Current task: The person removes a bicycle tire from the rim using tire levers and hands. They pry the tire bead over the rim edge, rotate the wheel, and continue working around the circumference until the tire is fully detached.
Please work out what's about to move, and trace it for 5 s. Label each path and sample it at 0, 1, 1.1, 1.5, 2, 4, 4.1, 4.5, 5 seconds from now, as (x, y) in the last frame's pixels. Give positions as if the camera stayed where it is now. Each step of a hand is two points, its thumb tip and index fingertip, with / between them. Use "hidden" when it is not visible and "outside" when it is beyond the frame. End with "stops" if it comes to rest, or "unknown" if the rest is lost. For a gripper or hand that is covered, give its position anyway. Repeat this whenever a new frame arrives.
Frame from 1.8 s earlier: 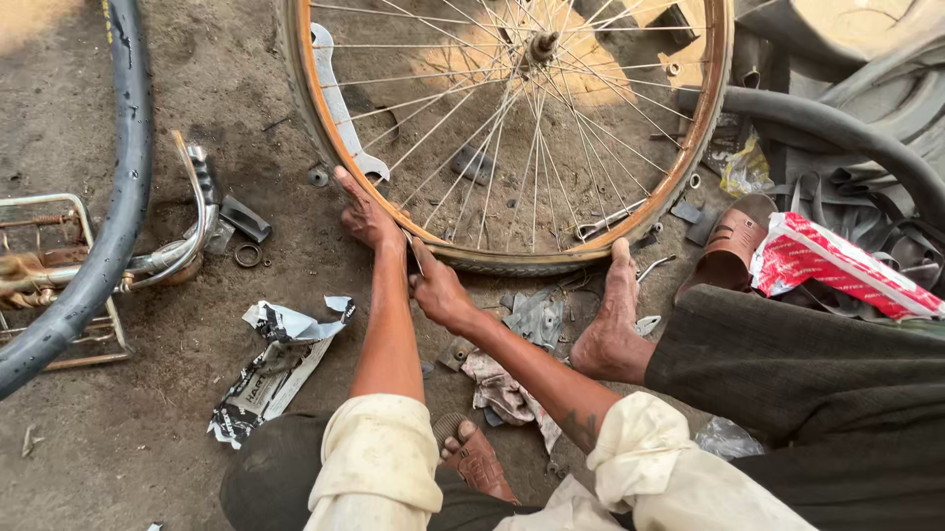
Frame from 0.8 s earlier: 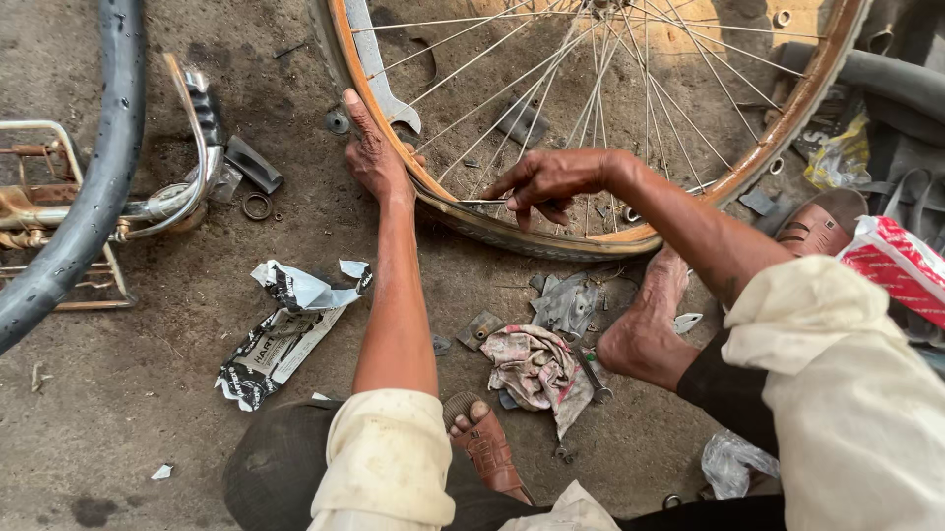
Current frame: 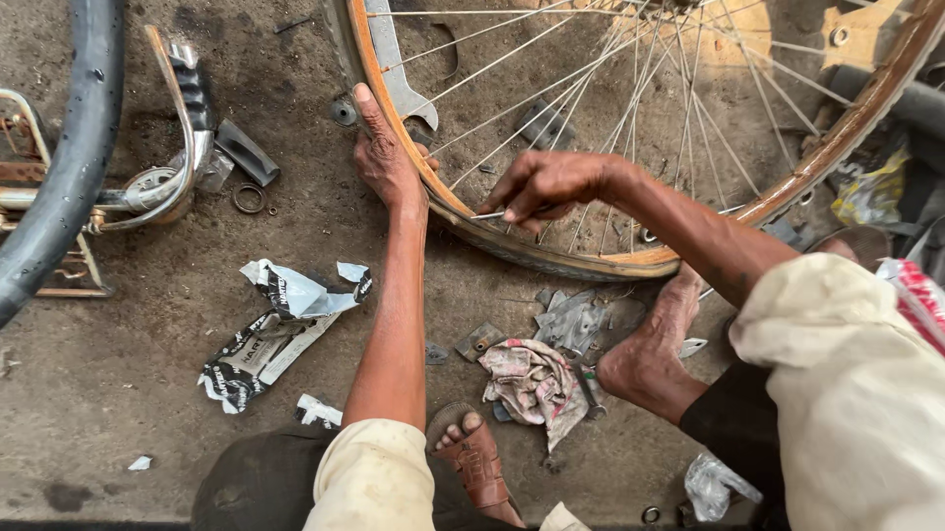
rusty spoked bicycle wheel with tire: (657, 32) outside outside outside outside outside outside (632, 3) (629, 36)
thin metal tire lever: (493, 215) (453, 195) (450, 189) (444, 178) (451, 182) (461, 191) (462, 192) (455, 190) (446, 186)
left hand: (360, 97)/(399, 115) (318, 45)/(317, 82) (162, 117)/(160, 94) (218, 420)/(208, 404) (321, 456)/(321, 455) unknown
right hand: (515, 222)/(481, 215) (451, 258)/(467, 193) (447, 251)/(462, 186) (436, 219)/(452, 160) (447, 210)/(455, 160) (456, 213)/(461, 167) (459, 210)/(456, 165) (448, 236)/(467, 178) (456, 239)/(464, 183)

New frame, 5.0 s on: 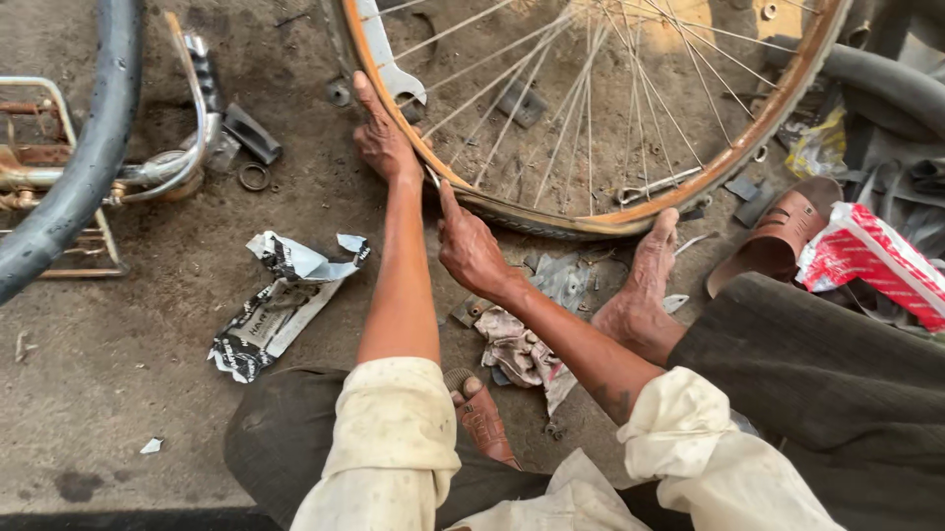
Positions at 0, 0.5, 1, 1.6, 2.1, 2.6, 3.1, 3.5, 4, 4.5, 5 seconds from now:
rusty spoked bicycle wheel with tire: (591, 27) outside (606, 6) (596, 46) (628, 20) (643, 2) (635, 7) (625, 27) (602, 46) (606, 23) (606, 17)
thin metal tire lever: (436, 180) (446, 179) (458, 203) (494, 206) (503, 221) (537, 228) (516, 238) (487, 224) (421, 195) (435, 187) (450, 198)
left hand: (352, 65)/(402, 107) (361, 69)/(409, 107) (361, 67)/(404, 104) (357, 114)/(396, 141) (374, 125)/(411, 152) (404, 104)/(441, 134) (392, 96)/(434, 126) (375, 90)/(419, 118) (346, 52)/(393, 85) (357, 71)/(396, 107) (359, 74)/(402, 110)
right hand: (448, 229)/(452, 176) (478, 249)/(462, 187) (502, 247)/(480, 200) (515, 194)/(496, 204) (514, 208)/(499, 220) (559, 236)/(531, 216) (526, 265)/(517, 224) (469, 262)/(498, 210) (406, 223)/(432, 174) (448, 250)/(454, 186) (474, 254)/(473, 190)

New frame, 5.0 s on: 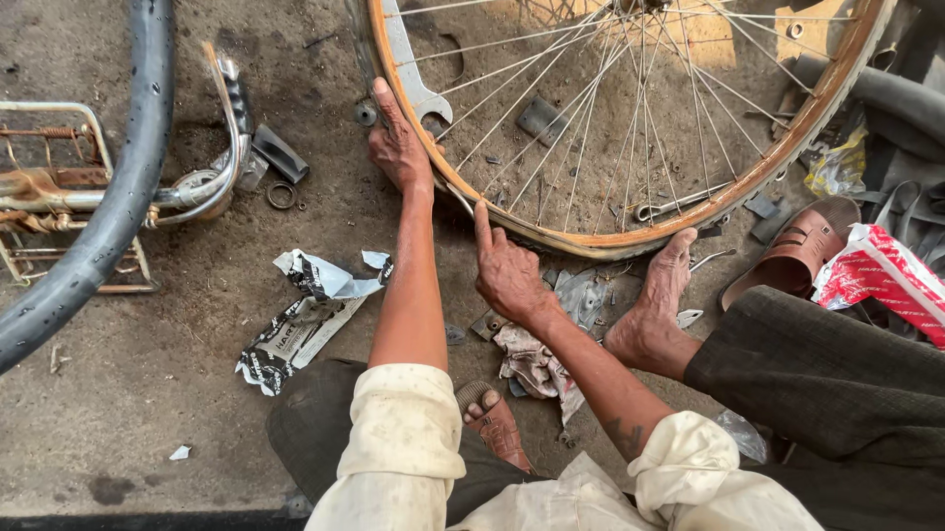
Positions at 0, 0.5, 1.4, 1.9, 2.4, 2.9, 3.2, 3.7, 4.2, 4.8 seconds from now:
rusty spoked bicycle wheel with tire: (628, 30) (632, 57) (641, 39) (661, 18) (667, 14) (654, 22) (647, 41) (628, 77) (619, 92) (630, 74)
thin metal tire lever: (465, 205) (512, 196) (514, 215) (535, 219) (534, 239) (501, 228) (521, 224) (553, 218) (550, 222) (544, 225)
left hand: (378, 84)/(418, 116) (376, 94)/(414, 121) (385, 104)/(419, 125) (409, 108)/(441, 127) (417, 101)/(453, 123) (394, 90)/(429, 111) (385, 82)/(422, 103) (384, 92)/(419, 103) (455, 178)/(460, 188) (464, 162)/(448, 185)
right hand: (487, 260)/(488, 198) (547, 192)/(538, 190) (537, 208)/(531, 206) (566, 222)/(531, 214) (545, 265)/(539, 223) (494, 269)/(513, 221) (512, 291)/(506, 223) (581, 207)/(563, 207) (552, 216)/(557, 219) (550, 212)/(543, 221)

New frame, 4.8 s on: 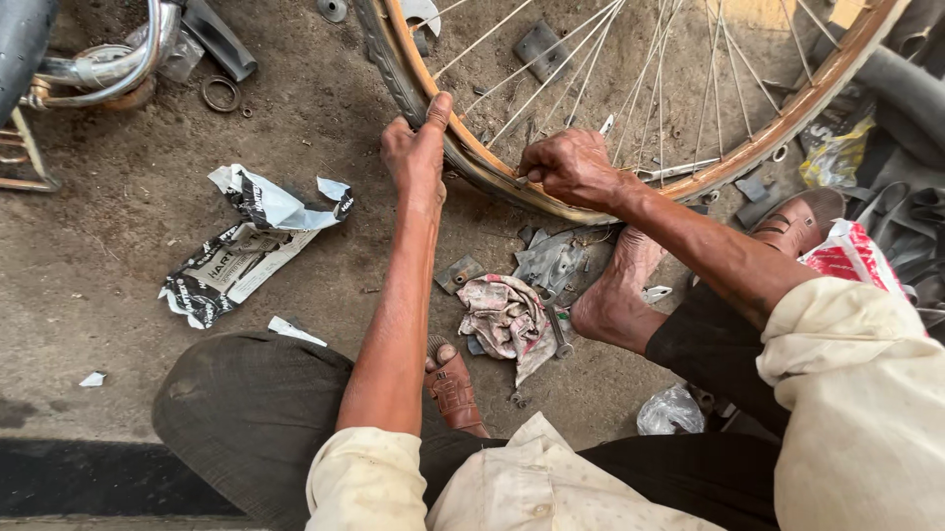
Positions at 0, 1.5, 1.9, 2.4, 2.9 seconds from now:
rusty spoked bicycle wheel with tire: (642, 21) outside outside outside outside
thin metal tire lever: (524, 178) (514, 151) (482, 194) (495, 201) (495, 201)
left hand: (447, 95)/(427, 119) (447, 39)/(448, 63) (437, 66)/(432, 66) (409, 44)/(404, 52) (393, 41)/(387, 59)
right hand: (533, 165)/(524, 174) (512, 173)/(519, 142) (479, 230)/(493, 165) (489, 164)/(515, 154) (474, 172)/(501, 142)

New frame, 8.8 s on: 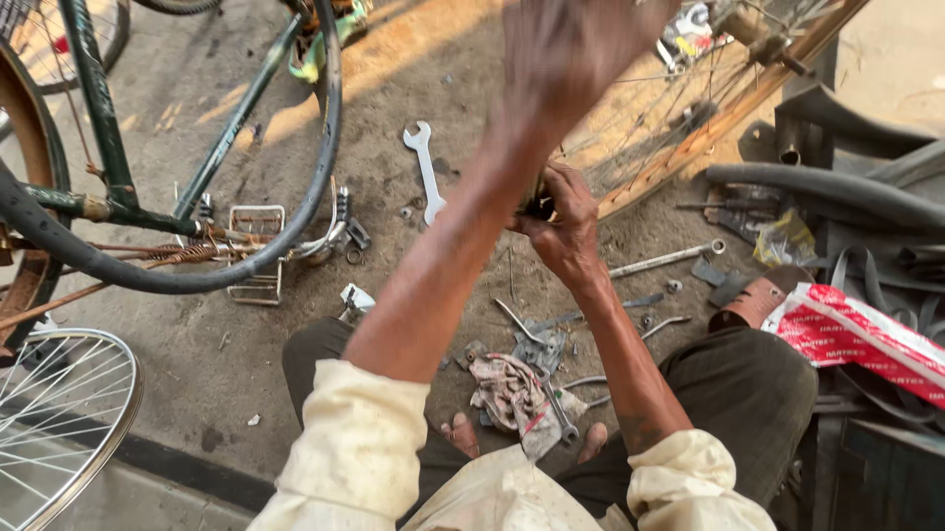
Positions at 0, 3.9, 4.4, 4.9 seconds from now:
rusty spoked bicycle wheel with tire: (731, 47) (690, 83) (693, 69) (701, 51)
right hand: (510, 219)/(532, 174) (488, 154)/(474, 147) (502, 152)/(481, 134) (511, 165)/(501, 142)

